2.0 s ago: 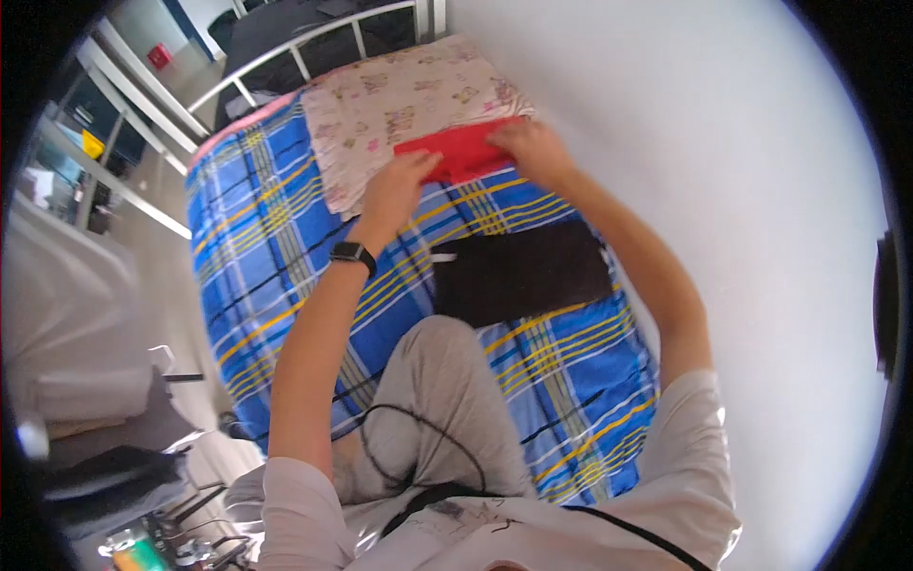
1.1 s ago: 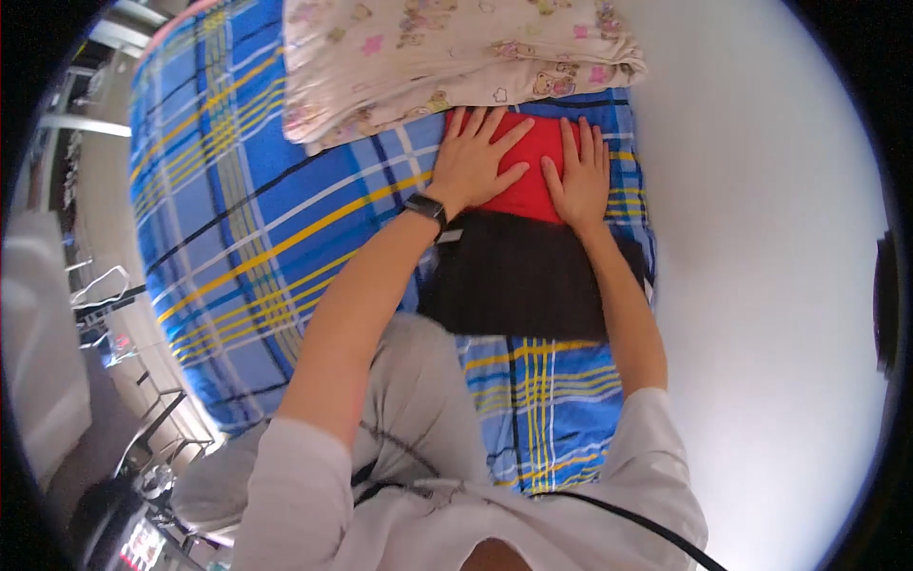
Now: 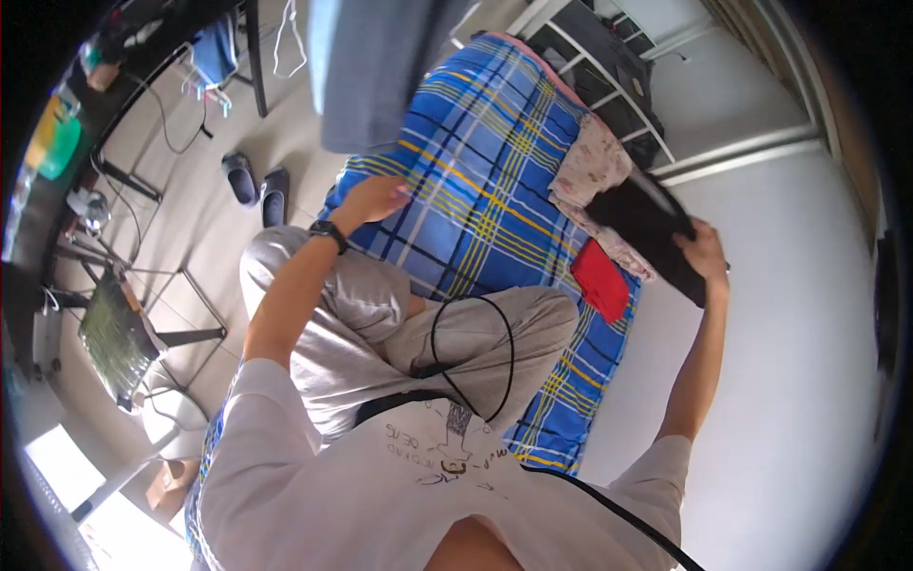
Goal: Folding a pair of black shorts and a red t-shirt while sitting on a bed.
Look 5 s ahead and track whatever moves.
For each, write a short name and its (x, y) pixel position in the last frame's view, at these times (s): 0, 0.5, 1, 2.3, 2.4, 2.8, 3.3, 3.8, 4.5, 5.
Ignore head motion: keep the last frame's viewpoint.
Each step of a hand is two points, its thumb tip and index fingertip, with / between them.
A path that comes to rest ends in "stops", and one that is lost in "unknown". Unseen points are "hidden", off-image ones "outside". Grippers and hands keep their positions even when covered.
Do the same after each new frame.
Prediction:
black shorts with white trim: (651, 231) (508, 184) (471, 223) (486, 277) (491, 277) (505, 282) (500, 220) (592, 117) (462, 216) (465, 201)
left hand: (405, 202)/(402, 195) (429, 193)/(438, 214) (414, 207)/(401, 204) (388, 333)/(404, 316) (389, 325)/(409, 307) (377, 302)/(383, 279) (423, 104)/(434, 107) (430, 114)/(464, 109) (401, 268)/(399, 251) (430, 135)/(435, 110)
right hand: (675, 237)/(682, 224) (607, 132)/(599, 133) (541, 247)/(548, 235) (447, 359)/(450, 323) (457, 353)/(457, 318) (555, 349)/(564, 315) (589, 207)/(585, 186) (605, 236)/(607, 219) (463, 302)/(463, 277) (454, 299)/(464, 289)

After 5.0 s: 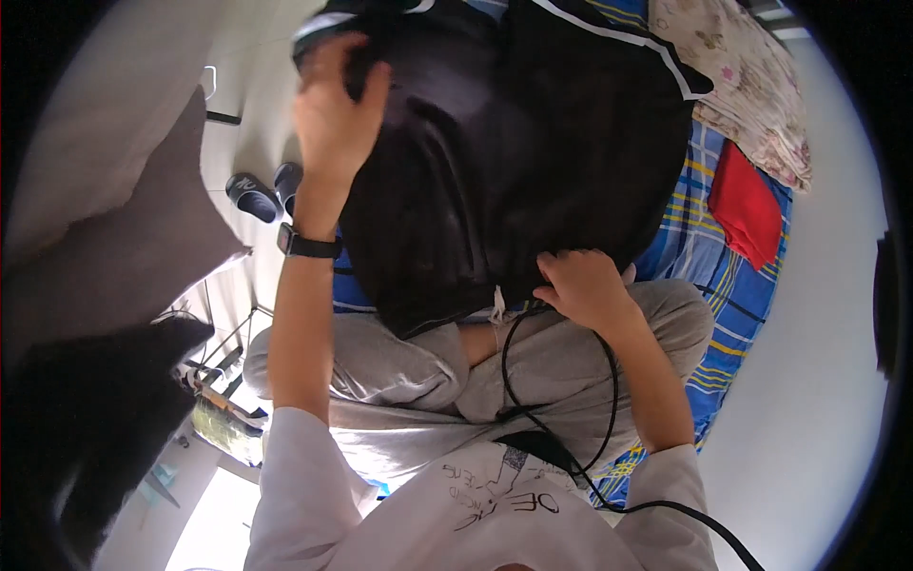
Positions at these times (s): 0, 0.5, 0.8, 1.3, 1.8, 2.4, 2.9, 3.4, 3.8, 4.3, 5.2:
black shorts with white trim: (506, 154) (514, 159) (498, 161) (465, 166) (468, 143) (508, 151) (525, 159) (536, 140) (541, 148) (496, 126) (463, 277)
left hand: (387, 75)/(365, 33) (447, 178)/(460, 151) (326, 95)/(348, 54) (317, 74)/(305, 58) (267, 27)/(267, 37) (421, 0)/outside (535, 14)/(539, 3) outside outside (431, 275)/(430, 234) (421, 370)/(406, 359)
right hand: (540, 294)/(553, 276) (543, 275)/(556, 264) (545, 261)/(556, 253) (416, 33)/(420, 25) outside (672, 52)/(678, 37) (692, 85)/(693, 76) (709, 67)/(708, 48) (701, 47)/(701, 22) (583, 244)/(565, 218) (649, 368)/(647, 356)

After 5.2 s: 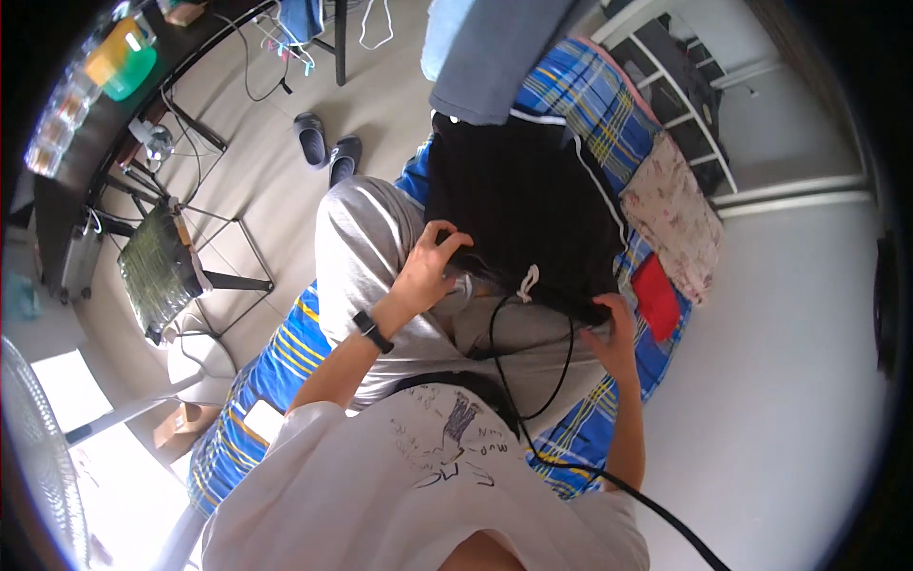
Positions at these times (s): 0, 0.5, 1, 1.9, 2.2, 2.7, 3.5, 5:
black shorts with white trim: (525, 207) (658, 201) (526, 171) (630, 248) (570, 179) (528, 205) (511, 204) (467, 196)
left hand: (452, 265)/(463, 240) (573, 118)/(569, 97) outside (473, 131)/(434, 94) (535, 63)/(507, 54) (518, 135)/(498, 122) (519, 216)/(509, 191) (544, 223)/(557, 203)
right hand: (593, 322)/(597, 299) (786, 290)/(789, 278) (729, 120)/(721, 136) (720, 283)/(747, 280) (675, 164)/(689, 172) (599, 199)/(603, 208) (525, 214)/(531, 214) (572, 242)/(582, 225)

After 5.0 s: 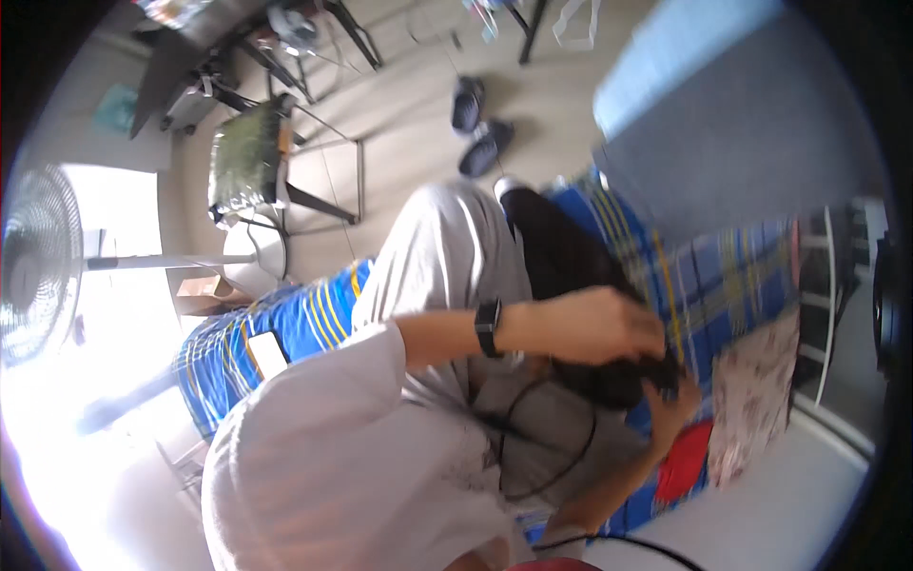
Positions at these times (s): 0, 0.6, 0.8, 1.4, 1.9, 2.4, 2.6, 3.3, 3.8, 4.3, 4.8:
black shorts with white trim: (585, 278) (559, 396) (549, 421) (595, 445) hidden (658, 293) (652, 314) (692, 402) (723, 543) outside (639, 314)
left hand: (632, 370)/(658, 360) (508, 532)/(541, 526) (471, 545)/(505, 544) (594, 437)/(603, 409) unknown
right hand: (650, 383)/(670, 374) (618, 517)/(643, 509) (578, 543)/(597, 529) (642, 467)/(665, 448) unknown

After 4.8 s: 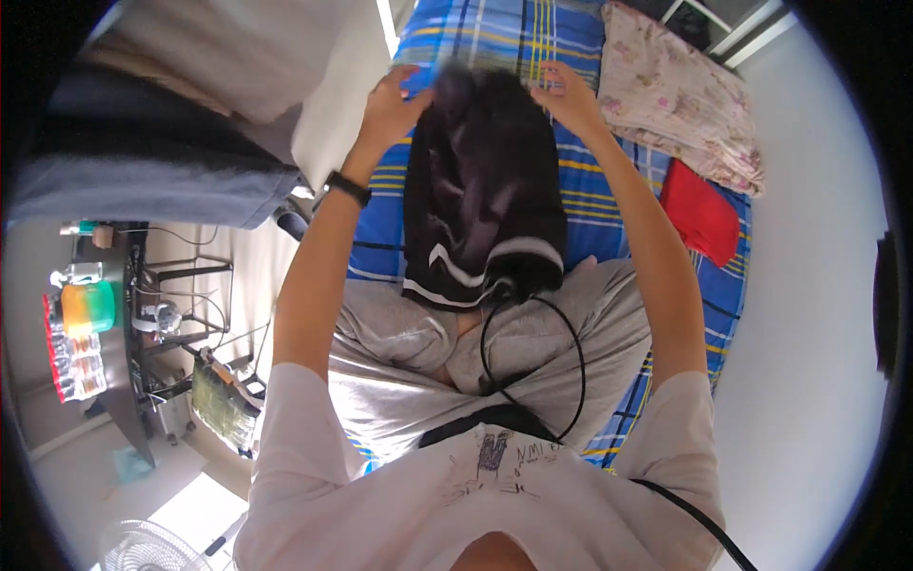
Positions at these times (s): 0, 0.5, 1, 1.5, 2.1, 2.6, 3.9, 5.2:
black shorts with white trim: (482, 193) (483, 183) (483, 185) (481, 189) (484, 184) (487, 194) (482, 200) (465, 222)
left hand: (428, 99)/(407, 74) (448, 289)/(456, 258) (430, 250)/(440, 233) (388, 264)/(396, 244) (444, 291)/(451, 257) (400, 250)/(412, 233) (385, 265)/(399, 241) (387, 266)/(389, 243)
right hand: (528, 98)/(538, 68) (548, 280)/(535, 224) (563, 244)/(560, 213) (564, 269)/(561, 253) (535, 272)/(524, 252) (580, 244)/(568, 224) (599, 287)/(586, 269) (598, 283)/(590, 266)

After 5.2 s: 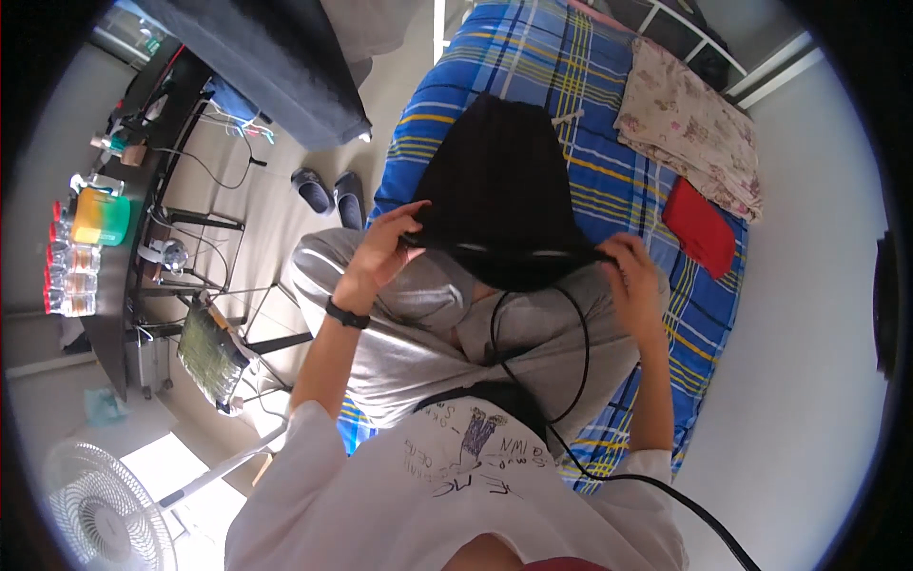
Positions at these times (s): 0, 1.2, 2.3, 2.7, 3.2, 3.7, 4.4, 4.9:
black shorts with white trim: (499, 193) (498, 165) (507, 146) (500, 156) (500, 159) (507, 162) (494, 152) (570, 29)
left hand: (420, 222)/(424, 204) (450, 143)/(432, 142) (492, 116)/(490, 89) (476, 137)/(459, 105) (465, 127)/(426, 102) (508, 133)/(512, 98) (486, 119)/(488, 112) (532, 21)/(519, 5)
right hand: (610, 261)/(605, 243) (547, 174)/(577, 143) (538, 112)/(557, 91) (531, 145)/(550, 122) (559, 138)/(575, 122) (559, 141)/(574, 125) (542, 112)/(572, 73) (527, 229)/(522, 194)

